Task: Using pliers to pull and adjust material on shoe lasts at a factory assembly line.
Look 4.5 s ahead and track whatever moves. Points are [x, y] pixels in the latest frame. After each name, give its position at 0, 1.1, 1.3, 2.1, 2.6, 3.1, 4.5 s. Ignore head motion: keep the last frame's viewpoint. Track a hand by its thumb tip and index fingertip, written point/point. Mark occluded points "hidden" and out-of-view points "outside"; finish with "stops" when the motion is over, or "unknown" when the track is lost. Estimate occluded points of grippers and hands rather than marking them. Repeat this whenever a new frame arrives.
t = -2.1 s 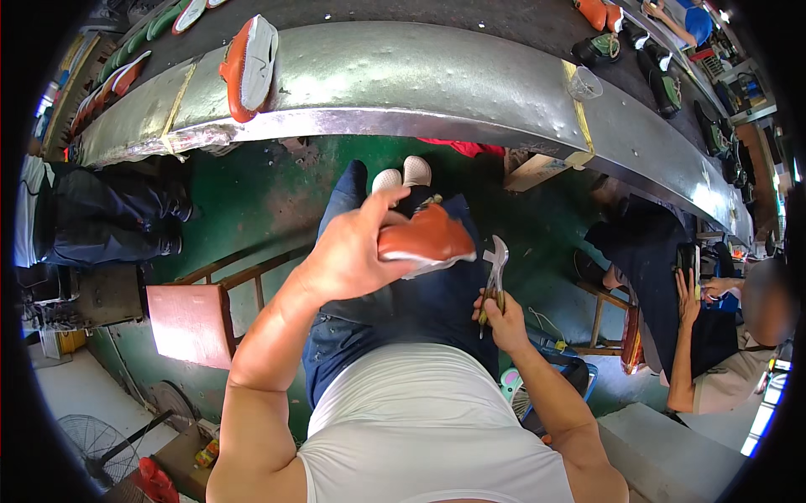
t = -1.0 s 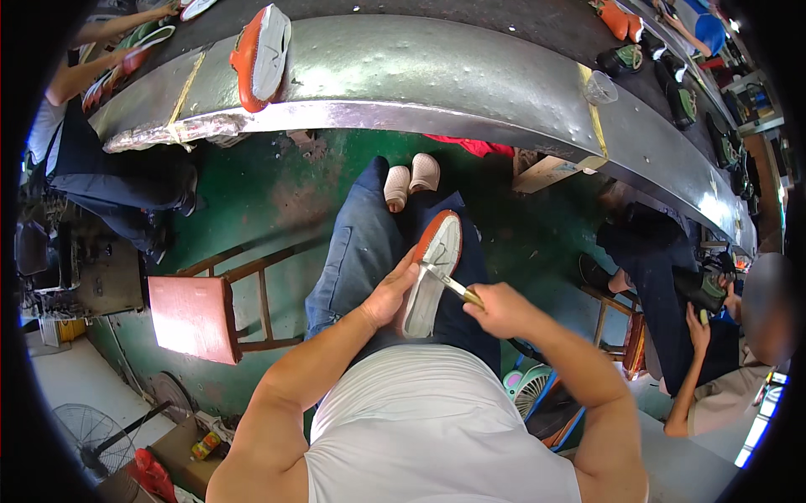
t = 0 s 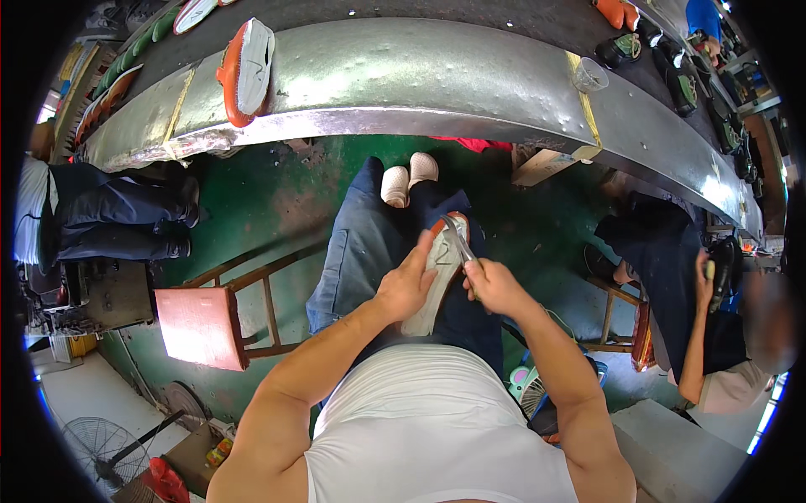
metal lasting pliers: [462, 248] [459, 325] [463, 288] [480, 286] [470, 278] [468, 272] [440, 265]
orange shoe on green last: [436, 272] [438, 274] [439, 272] [415, 211] outside outside outside
orange shoe on green last: [246, 72] [246, 72] [246, 72] [246, 72] [246, 72] [233, 89] [403, 262]
left hand: [437, 273]/[441, 242] [422, 307]/[412, 270] [426, 310]/[411, 269] [406, 182]/[418, 178] outside [242, 47]/[230, 50] [401, 233]/[395, 194]
right hand: [467, 263]/[468, 278] [476, 343]/[480, 337] [476, 325]/[475, 315] [488, 298]/[472, 311] [479, 289]/[461, 301] [479, 283]/[459, 297] [438, 295]/[433, 290]

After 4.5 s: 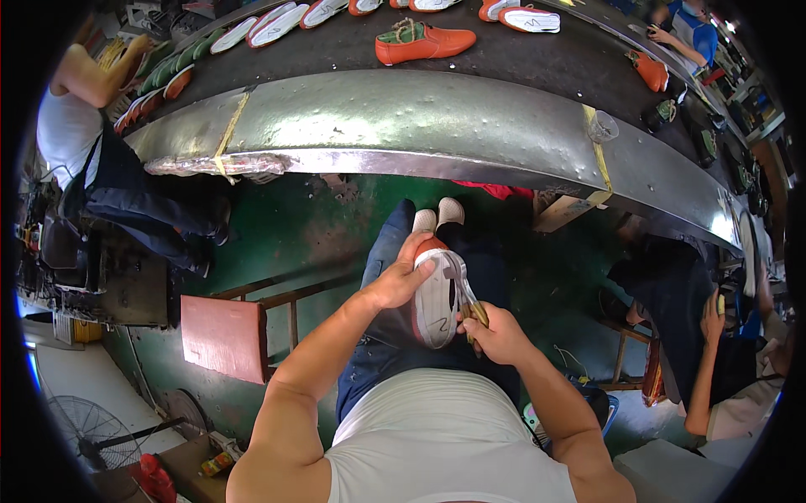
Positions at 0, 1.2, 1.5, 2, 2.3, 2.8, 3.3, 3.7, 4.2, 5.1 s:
metal lasting pliers: [469, 297] [459, 253] [478, 259] [503, 277] [484, 313] [467, 306] [487, 284] [473, 260] [467, 287] [506, 293]
orange shoe on green last: [435, 293] [436, 291] [440, 289] [461, 288] [465, 293] [454, 286] [456, 285] [456, 286] [454, 290] [450, 294]
left hand: [435, 266]/[431, 232] [426, 273]/[433, 231] [424, 285]/[429, 254] [445, 317]/[446, 271] [453, 325]/[441, 278] [428, 272]/[433, 274] [447, 287]/[444, 257] [450, 293]/[456, 265] [441, 307]/[427, 278] [470, 268]/[467, 243]
right hand: [465, 323]/[460, 319] [458, 280]/[467, 285] [452, 291]/[475, 285] [492, 312]/[495, 304] [498, 332]/[498, 303] [476, 330]/[481, 310] [492, 312]/[495, 316] [479, 279]/[484, 278] [477, 307]/[478, 308] [499, 319]/[498, 315]

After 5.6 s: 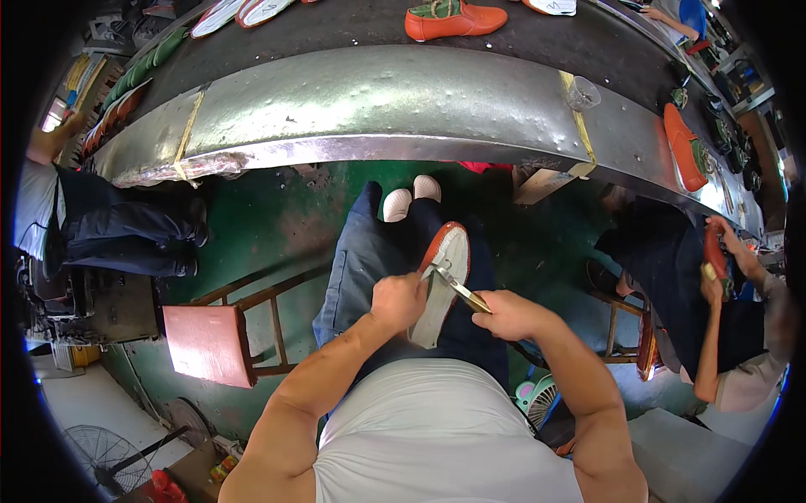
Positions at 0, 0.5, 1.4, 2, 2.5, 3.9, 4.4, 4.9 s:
metal lasting pliers: [458, 288] [447, 297] [462, 271] [456, 323] [461, 340] [493, 303] [488, 301] [454, 322]
orange shoe on green last: [438, 284] [428, 282] [434, 288] [435, 286] [442, 288] [424, 235] [420, 149] [420, 153]
left hand: [426, 280]/[419, 284] [424, 265]/[428, 254] [450, 279]/[435, 269] [447, 277]/[438, 267] [439, 304]/[423, 266] [397, 271]/[422, 231] [384, 151]/[431, 139] [382, 158]/[437, 152]
right hand: [474, 317]/[480, 312] [452, 317]/[457, 315] [474, 288]/[479, 298] [465, 339]/[468, 322] [480, 354]/[484, 345] [498, 320]/[490, 333] [489, 324]/[491, 329] [483, 276]/[484, 252]

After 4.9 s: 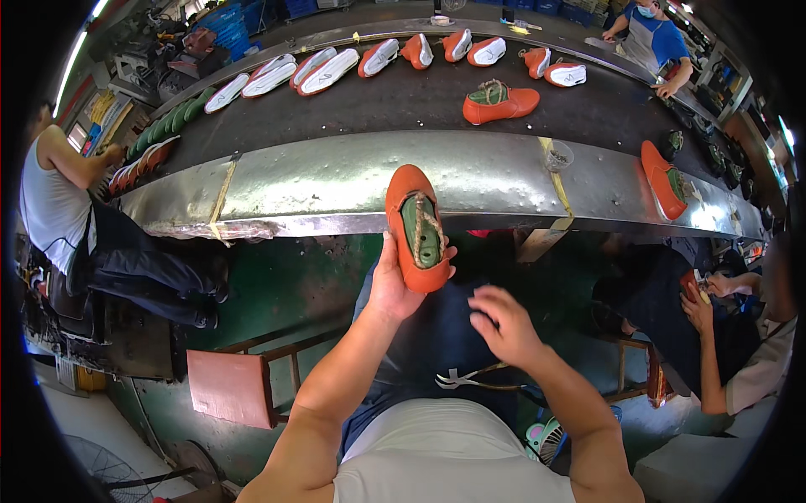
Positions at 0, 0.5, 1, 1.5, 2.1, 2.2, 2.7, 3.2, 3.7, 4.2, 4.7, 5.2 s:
metal lasting pliers: [469, 380] [469, 380] [469, 380] [469, 380] [469, 380] [469, 380] [469, 380] [469, 380] [467, 383] [484, 342] [462, 340] [460, 325]
orange shoe on green last: [417, 228] [438, 234] [445, 218] [454, 88] [493, 92] stops
orange shoe on green last: [417, 52] [417, 52] [417, 52] [417, 52] [417, 52] [417, 52] [424, 61] [347, 160] [336, 175] [426, 329] [426, 335] [425, 337]
orange shoe on green last: [379, 57] [379, 57] [379, 57] [379, 57] [379, 57] [393, 55] [397, 58] [304, 152] [294, 167] stops
left hand: [388, 232]/[431, 225] [412, 232]/[448, 227] [426, 225]/[437, 217] [422, 79]/[441, 94] [394, 70]/[381, 71] [395, 65]/[387, 72] [401, 79]/[388, 85] [309, 221]/[296, 201] [371, 134]/[355, 137] [424, 313]/[414, 272] [420, 305]/[425, 284] [424, 306]/[425, 285]
right hand: [474, 324]/[474, 304] [456, 249]/[459, 235] [518, 243]/[508, 223] [503, 198]/[517, 178] [503, 209]/[517, 184] [501, 211]/[515, 186] [497, 206]/[510, 184] [483, 290]/[489, 274] [480, 403]/[491, 385] [480, 365]/[476, 355] [462, 355]/[448, 357] [459, 345]/[461, 341]

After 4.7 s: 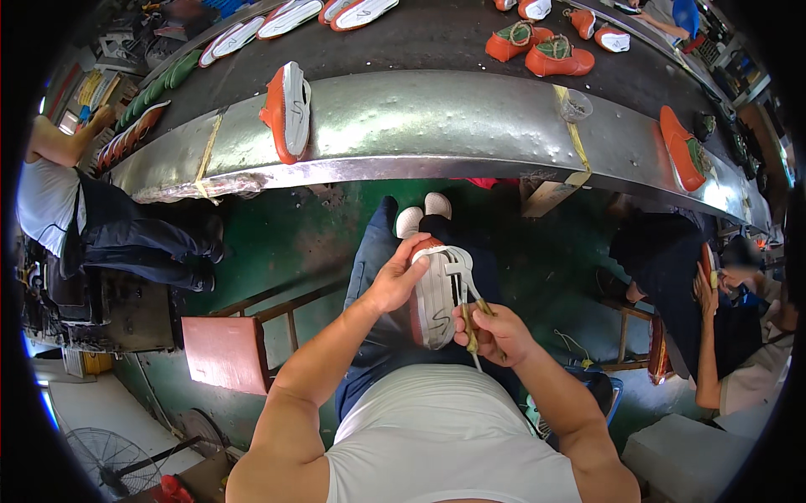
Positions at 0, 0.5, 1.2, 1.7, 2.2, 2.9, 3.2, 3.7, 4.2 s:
metal lasting pliers: [466, 296] [464, 279] [485, 254] [487, 270] [503, 275] [472, 312] [480, 297] [476, 276] [472, 307]
orange shoe on green last: [433, 293] [431, 295] [436, 291] [439, 290] [454, 286] stops
left hand: [426, 258]/[430, 235] [429, 259]/[431, 236] [438, 257]/[440, 234] [432, 283]/[445, 247] [437, 321]/[436, 272] [427, 287]/[425, 278] [439, 298]/[437, 271] [445, 307]/[451, 277] [443, 327]/[431, 277]
right hand: [471, 316]/[456, 317] [467, 303]/[468, 299] [472, 287]/[474, 285] [461, 299]/[479, 294] [490, 310]/[495, 303] [478, 328]/[482, 308] [482, 315]/[487, 304] [478, 288]/[483, 282] [476, 318]/[483, 317]

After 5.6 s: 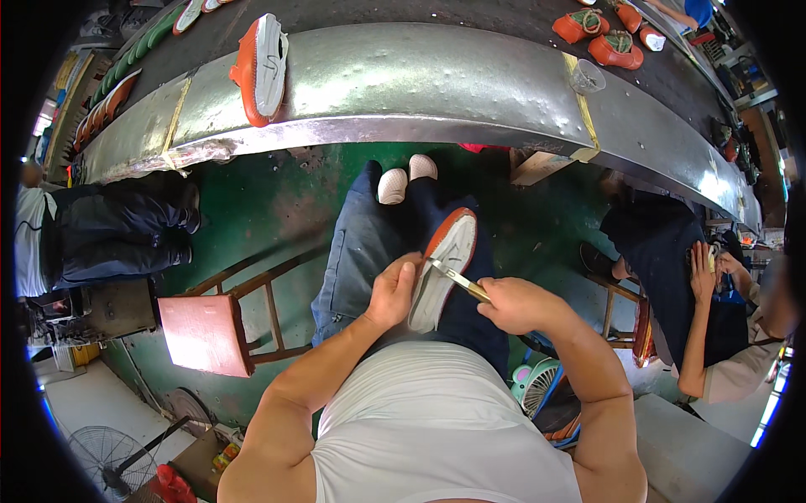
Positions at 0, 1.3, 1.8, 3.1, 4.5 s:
metal lasting pliers: [460, 279] [454, 262] [445, 315] [479, 282] [453, 279]
orange shoe on green last: [442, 269] [442, 268] [437, 270] outside outside
orange shoe on green last: [259, 69] [259, 69] [259, 69] [259, 69] [413, 265]
left hand: [417, 270]/[419, 255] [436, 275]/[416, 243] [441, 278]/[435, 251] outside [409, 229]/[410, 200]
right hand: [480, 310]/[483, 295] [469, 278]/[470, 279] [472, 338]/[471, 311] [486, 297]/[477, 309] [459, 311]/[457, 307]

